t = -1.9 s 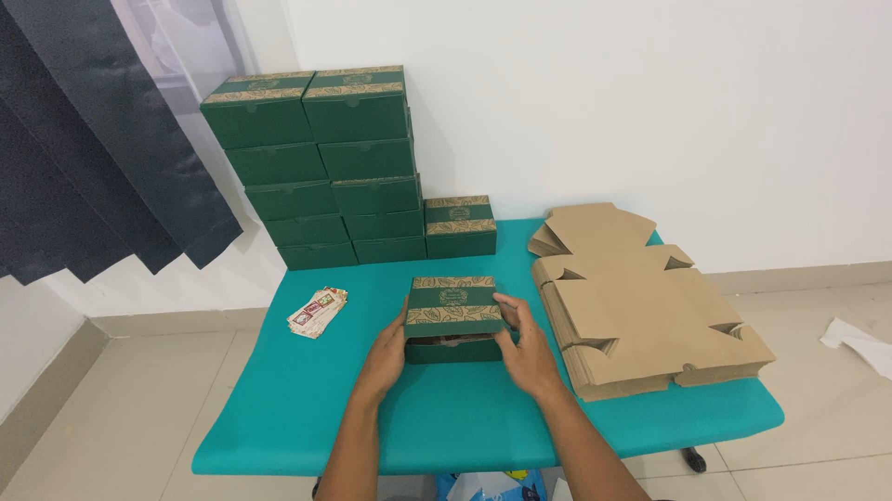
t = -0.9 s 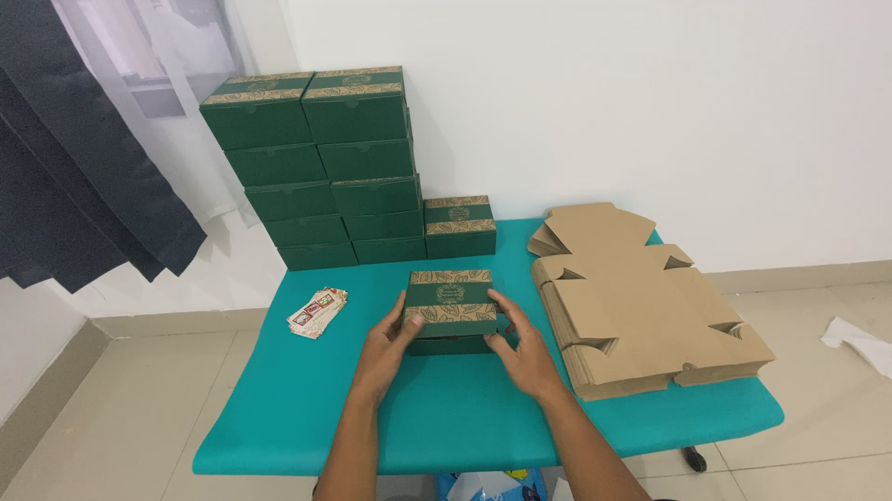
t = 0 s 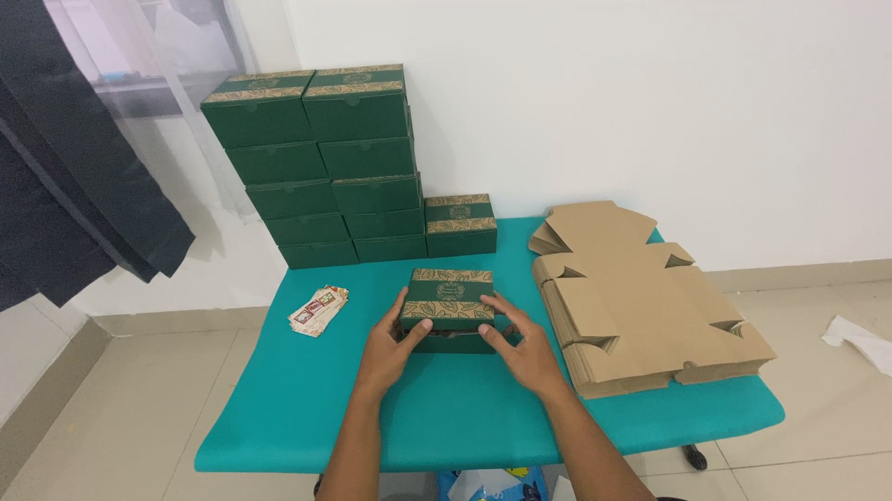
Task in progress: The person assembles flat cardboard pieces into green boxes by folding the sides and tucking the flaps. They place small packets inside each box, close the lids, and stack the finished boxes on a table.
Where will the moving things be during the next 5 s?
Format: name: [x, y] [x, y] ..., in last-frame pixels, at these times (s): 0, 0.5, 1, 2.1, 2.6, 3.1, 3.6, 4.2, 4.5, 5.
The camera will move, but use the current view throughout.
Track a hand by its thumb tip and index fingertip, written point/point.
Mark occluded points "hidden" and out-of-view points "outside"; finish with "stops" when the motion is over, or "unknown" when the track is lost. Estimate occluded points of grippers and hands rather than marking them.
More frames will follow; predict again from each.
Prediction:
green box with gold-patterned lid: [450, 309] [451, 309] [450, 310] [452, 303] [458, 298] [460, 296] [500, 210] [457, 199] stops
left hand: [437, 319]/[410, 290] [441, 330]/[416, 292] [435, 327]/[415, 294] [439, 320]/[414, 289] [436, 315]/[418, 279] [436, 312]/[428, 290] [445, 320]/[427, 285] [450, 321]/[438, 298] stops
right hand: [480, 326]/[484, 297] [481, 325]/[478, 299] [482, 322]/[476, 300] [472, 337]/[478, 299] [487, 313]/[508, 280] [483, 314]/[489, 293] [528, 224]/[536, 206] [477, 206]/[495, 182] [534, 219]/[554, 206] [559, 279]/[569, 269]

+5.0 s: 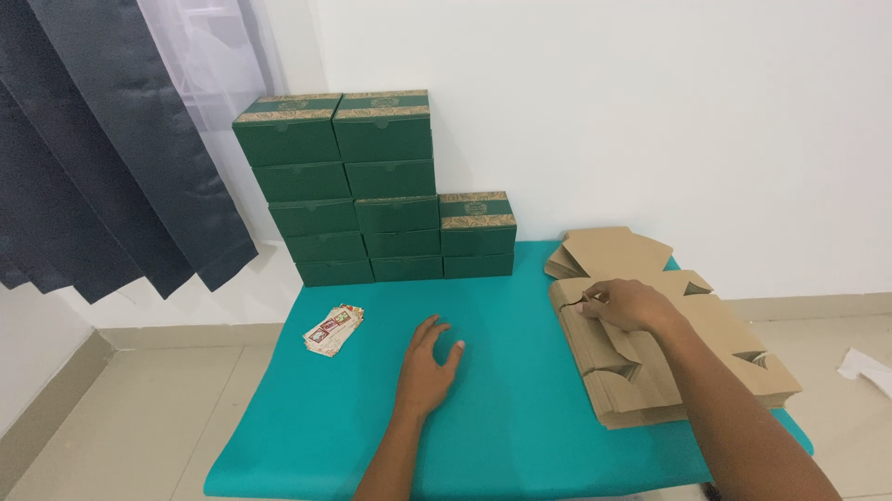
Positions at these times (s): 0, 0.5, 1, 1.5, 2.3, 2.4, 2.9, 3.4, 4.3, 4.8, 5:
foldable green and brown cardboard box: [669, 312] [670, 312] [662, 304] [489, 329] [499, 332] [493, 335] [469, 344] [478, 344] [492, 332] stops
left hand: [460, 343]/[450, 325] [461, 343]/[452, 327] [458, 343]/[450, 324] [440, 340]/[401, 309] [412, 370]/[433, 343] [407, 400]/[429, 356] [441, 370]/[447, 367] [453, 366]/[456, 362] [474, 358]/[475, 354] [482, 355]/[484, 355] [488, 356]/[488, 353]
right hand: [577, 305]/[585, 294] [584, 298]/[596, 291] [655, 264]/[651, 245] [494, 355]/[471, 340] [520, 344]/[507, 341] [517, 342]/[504, 341] [502, 367]/[491, 370] [506, 365]/[494, 360] [514, 351]/[499, 350] stops

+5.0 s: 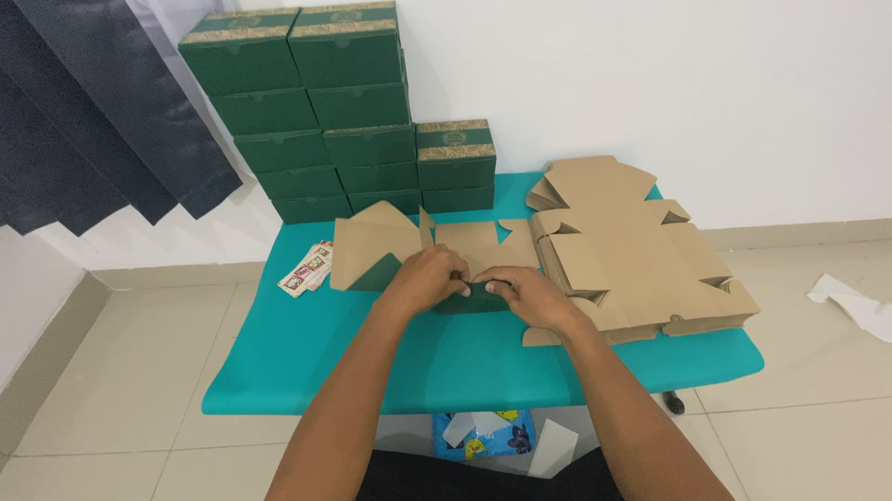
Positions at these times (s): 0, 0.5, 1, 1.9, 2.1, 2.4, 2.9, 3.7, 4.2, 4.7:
foldable green and brown cardboard box: [464, 262] [463, 264] [463, 265] [462, 267] [473, 274] [463, 269] [462, 269] [476, 274] [441, 284] [436, 288]
left hand: [464, 287]/[464, 284] [461, 292]/[464, 286] [454, 288]/[457, 292] [447, 284]/[453, 286] [460, 289]/[463, 293] [462, 293]/[464, 297] [473, 292]/[478, 297] [420, 296]/[434, 295] [452, 338]/[462, 314] [410, 346]/[423, 346]
right hand: [488, 281]/[472, 284] [491, 284]/[475, 284] [491, 284]/[476, 283] [561, 310]/[540, 305] [519, 295]/[517, 296] [519, 274]/[515, 273] [503, 292]/[500, 293] [530, 284]/[528, 275] [496, 304]/[480, 294] [476, 345]/[458, 324]

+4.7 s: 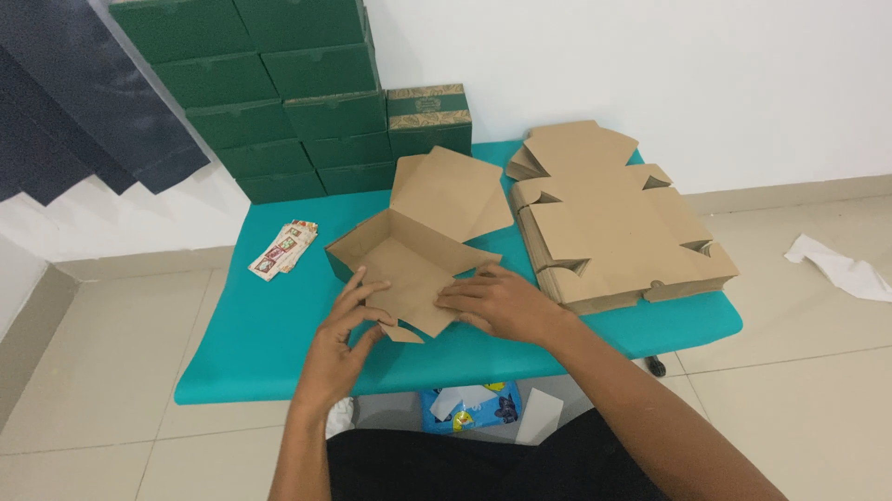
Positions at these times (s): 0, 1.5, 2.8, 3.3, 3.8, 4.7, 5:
foldable green and brown cardboard box: [411, 264] [438, 246] [421, 273] [426, 228] [441, 240] [442, 251] [438, 252]
small white and red printed packet: [280, 250] [280, 250] [285, 248] [272, 228] [438, 258] [450, 268] [450, 268]
left hand: [386, 325]/[399, 324] [418, 280]/[421, 277] [273, 264]/[253, 251] [261, 236]/[253, 232] [429, 244]/[432, 233] [389, 244]/[390, 221] [397, 254]/[392, 223]
right hand: [455, 321]/[437, 300] [479, 288]/[475, 292] [469, 250]/[462, 256] [472, 242]/[459, 241] [488, 245]/[472, 252] [493, 233]/[474, 200] [484, 246]/[472, 219]

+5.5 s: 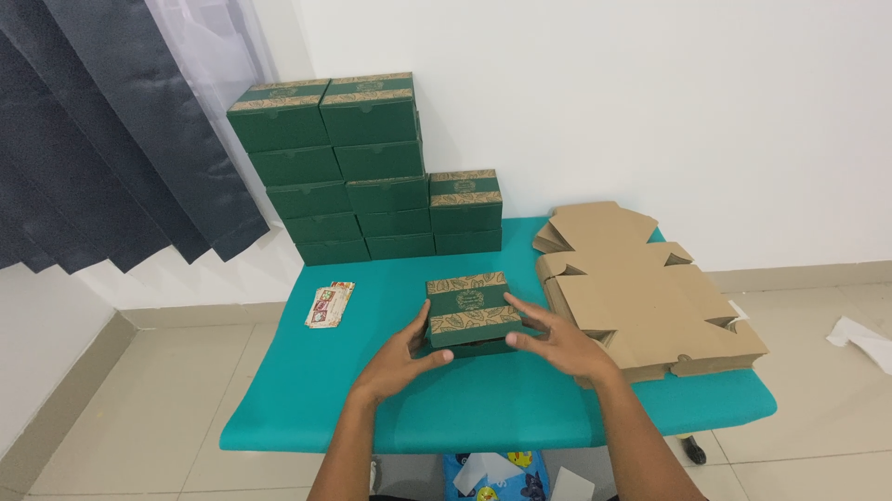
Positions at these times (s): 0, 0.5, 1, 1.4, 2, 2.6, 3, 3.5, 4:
foldable green and brown cardboard box: [470, 313] [468, 308] [473, 312] [464, 282] [462, 170] stops
foldable green and brown cardboard blank: [643, 291] [643, 291] [643, 291] [643, 291] [643, 291] [643, 288] [637, 280] [477, 323] [464, 307]
left hand: [463, 351]/[435, 303] [442, 331]/[445, 303] [444, 348]/[450, 323] [439, 338]/[420, 299] [455, 342]/[433, 309] [454, 341]/[439, 319] [449, 340]/[437, 322] [424, 325]/[407, 307] [418, 335]/[379, 317]
right hand: [502, 336]/[507, 296] [505, 324]/[500, 305] [497, 351]/[498, 306] [492, 313]/[493, 293] [484, 179]/[488, 162] [569, 315]/[577, 283] [631, 272]/[625, 260] [520, 373]/[486, 361] [503, 317]/[491, 309]

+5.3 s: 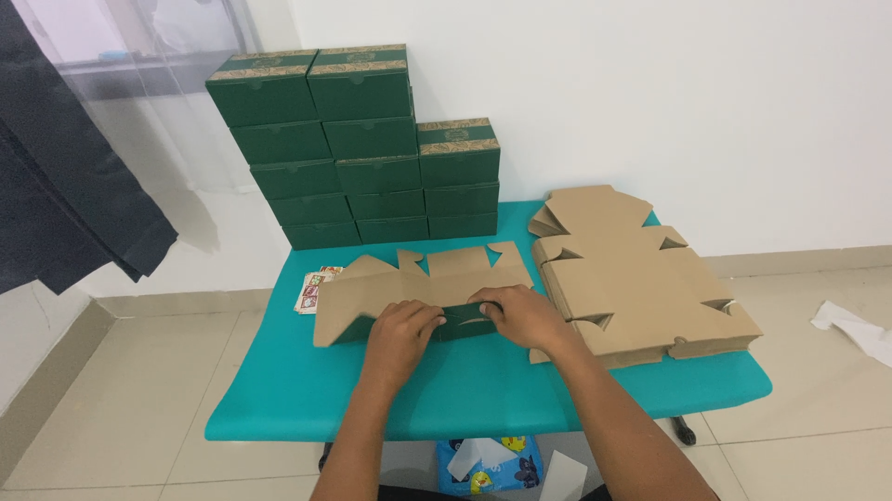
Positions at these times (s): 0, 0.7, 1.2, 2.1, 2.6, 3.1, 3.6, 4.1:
left hand: [440, 315]/[443, 312] [451, 312]/[451, 310] [469, 314]/[471, 308] [457, 338]/[468, 316] [458, 340]/[465, 323] stops
right hand: [484, 303]/[472, 304] [487, 311]/[472, 309] [489, 311]/[471, 307] [561, 386]/[538, 343] [539, 376]/[530, 356] [535, 336]/[525, 330] [538, 342]/[528, 334] [499, 313]/[489, 316]

